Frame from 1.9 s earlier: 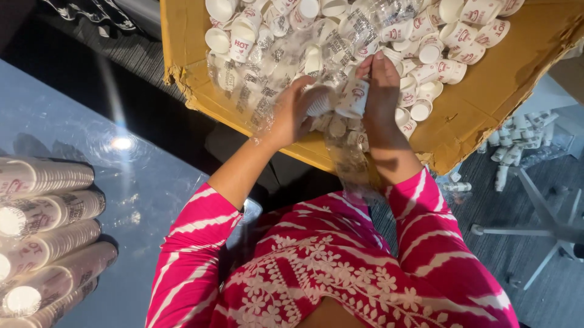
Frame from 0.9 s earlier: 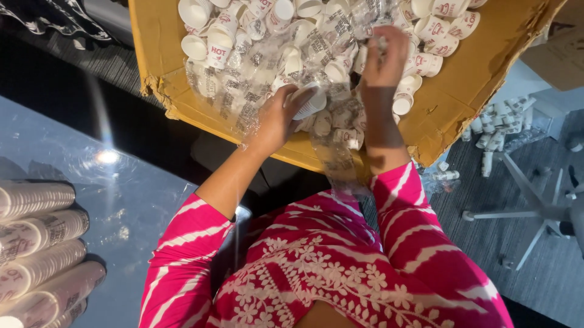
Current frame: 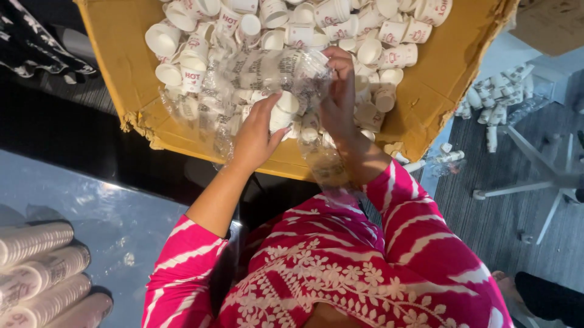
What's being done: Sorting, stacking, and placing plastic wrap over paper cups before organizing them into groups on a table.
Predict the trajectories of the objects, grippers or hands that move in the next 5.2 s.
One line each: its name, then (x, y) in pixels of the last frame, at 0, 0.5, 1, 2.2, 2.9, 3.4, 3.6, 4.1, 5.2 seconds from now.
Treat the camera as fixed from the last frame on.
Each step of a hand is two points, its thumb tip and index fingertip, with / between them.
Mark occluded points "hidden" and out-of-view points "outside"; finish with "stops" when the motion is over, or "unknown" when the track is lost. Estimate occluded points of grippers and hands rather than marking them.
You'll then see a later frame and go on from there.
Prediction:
stack of white paper cups: (282, 113) (279, 113) (277, 103) (277, 104) (287, 118) (274, 120) (271, 115) (270, 123) (263, 108)
short stack of paper cups: (297, 66) (284, 102) hidden hidden hidden hidden hidden hidden hidden
white printed paper cup: hidden (365, 70) (333, 69) (318, 71) (292, 108) hidden hidden hidden hidden
few nested paper cups: hidden (293, 57) (293, 57) (293, 57) (293, 57) (293, 57) (293, 57) (301, 61) (261, 81)
crumpled clear plastic wrapper: (269, 68) (255, 102) (234, 97) (229, 105) (228, 110) (219, 110) stops
left hand: (286, 130)/(277, 92) (290, 128)/(274, 89) (288, 129)/(262, 83) (294, 137)/(265, 80) (289, 142)/(279, 100) (276, 121)/(249, 81) (271, 112)/(247, 80) (278, 115)/(252, 81) (255, 107)/(228, 78)
right hand: (313, 85)/(324, 62) (288, 116)/(278, 106) (346, 61)/(344, 53) (328, 68)/(328, 56) (297, 94)/(284, 89) (280, 137)/(272, 65) (273, 132)/(272, 67) (311, 73)/(298, 63) (266, 133)/(271, 63)

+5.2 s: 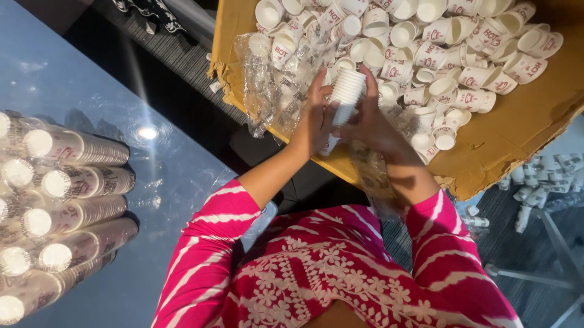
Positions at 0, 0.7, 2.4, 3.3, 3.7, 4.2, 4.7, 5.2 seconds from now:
stack of white paper cups: (341, 106) (472, 32) (485, 55) outside outside outside outside outside
torn cardboard box of loose cups: (397, 73) (399, 66) (163, 312) stops
left hand: (336, 102)/(322, 69) (361, 164)/(358, 144) unknown
right hand: (335, 129)/(364, 68) (462, 39)/(526, 18) (452, 75)/(560, 64) outside outside outside outside outside

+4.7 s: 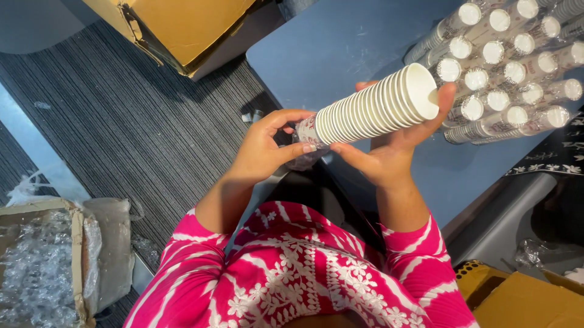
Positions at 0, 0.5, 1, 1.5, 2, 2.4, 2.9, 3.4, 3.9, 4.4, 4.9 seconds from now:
stack of white paper cups: (367, 112) (369, 110) (362, 108) (351, 114) (328, 123) (332, 121) (341, 126) (324, 126) (326, 135) (332, 123) (341, 121)
clear printed plastic sleeve: (307, 141) (305, 139) (305, 136) (301, 144) (299, 155) (307, 163) (311, 150) (304, 145) (308, 162) (301, 138) (305, 139)
left hand: (308, 149)/(310, 114) (311, 145)/(316, 117) (317, 148)/(320, 114) (319, 151)/(322, 114) (312, 145)/(314, 110) (318, 148)/(319, 96) (327, 162)/(328, 116) (328, 156)/(320, 111) (327, 179)/(316, 109) (328, 149)/(306, 95) (324, 144)/(318, 120)
right hand: (334, 142)/(449, 93) (338, 144)/(451, 83) (340, 143)/(436, 82) (337, 148)/(404, 85) (331, 151)/(372, 93) (330, 152)/(379, 89) (374, 144)/(379, 111) (338, 142)/(345, 126) (349, 138)/(352, 120) (349, 138)/(379, 80) (348, 128)/(364, 85)

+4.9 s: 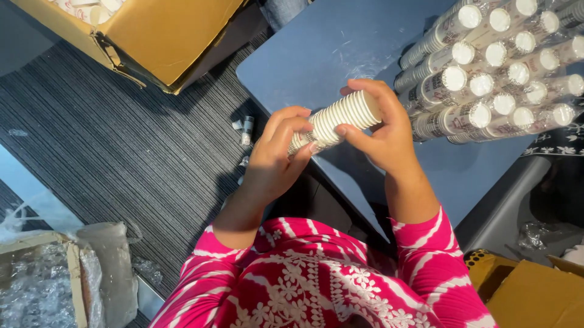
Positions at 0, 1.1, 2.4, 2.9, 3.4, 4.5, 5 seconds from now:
stack of white paper cups: (330, 123) (325, 130) (331, 131) (336, 136) (327, 143) (330, 146) (328, 142)
clear printed plastic sleeve: (297, 144) (310, 168) (329, 165) (346, 172) (321, 178) (320, 185) (316, 181)
left hand: (316, 147)/(307, 124) (317, 140)/(309, 133) (333, 148)/(335, 129) (326, 152)/(334, 136) (334, 156)/(323, 139) (337, 149)/(327, 143) (339, 152)/(324, 135)
right hand: (338, 129)/(350, 84) (345, 139)/(371, 102) (344, 138)/(362, 147) (344, 137)/(365, 150) (334, 149)/(351, 155) (341, 144)/(346, 127) (343, 149)/(350, 145)

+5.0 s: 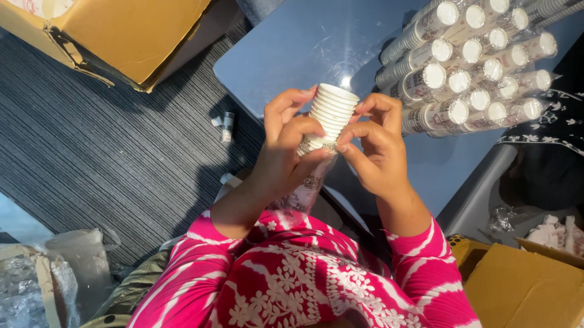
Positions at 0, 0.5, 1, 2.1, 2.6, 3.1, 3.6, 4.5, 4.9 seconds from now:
stack of white paper cups: (321, 138) (328, 147) (314, 146) (332, 135) (328, 124) (345, 149) (338, 120) (356, 138) (358, 148)
clear printed plastic sleeve: (307, 178) (324, 180) (303, 184) (322, 166) (327, 149) (325, 182) hidden hidden (330, 187)
left hand: (333, 150)/(320, 131) (338, 175)/(320, 113) (310, 154)/(311, 99) (333, 144)/(327, 100) (333, 137)/(335, 111) (349, 157)/(349, 98) (342, 142)/(360, 108) (362, 161)/(378, 131) (366, 167)/(373, 124)
right hand: (335, 146)/(342, 143) (352, 148)/(358, 152) (342, 160)/(356, 160) (358, 152)/(364, 151) (340, 170)/(345, 161) (363, 149)/(371, 142) (332, 163)/(337, 151) (357, 162)/(370, 177) (371, 167)/(399, 161)

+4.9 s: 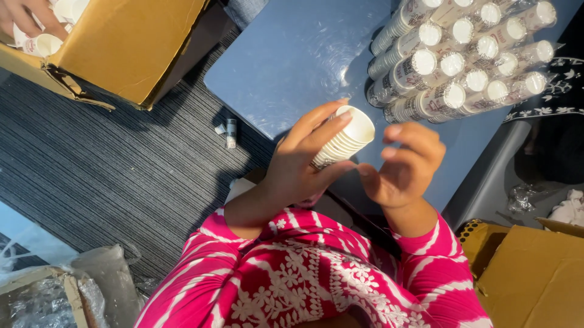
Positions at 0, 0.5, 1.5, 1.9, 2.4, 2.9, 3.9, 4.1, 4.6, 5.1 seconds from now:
stack of white paper cups: (338, 144) (318, 150) (320, 145) (330, 158) (332, 138) (322, 145) (326, 148) (325, 147) (318, 138) (319, 135)
clear printed plastic sleeve: (315, 187) (313, 188) (308, 185) (321, 189) (316, 162) (312, 184) (312, 187) (309, 184) (308, 170) (312, 161)
left hand: (351, 161)/(346, 117) (310, 145)/(314, 105) (335, 154)/(331, 113) (350, 178)/(346, 120) (345, 160)/(337, 102) (333, 160)/(317, 104) (342, 164)/(329, 103) (339, 166)/(331, 107) (336, 152)/(323, 112) (322, 150)/(313, 110)
right hand: (355, 160)/(381, 151) (333, 157)/(341, 151) (337, 150)/(347, 145) (362, 137)/(370, 135) (334, 161)/(349, 106) (355, 149)/(348, 112) (350, 147)/(355, 146) (359, 148)/(364, 147) (339, 145)/(344, 124) (336, 160)/(352, 150)

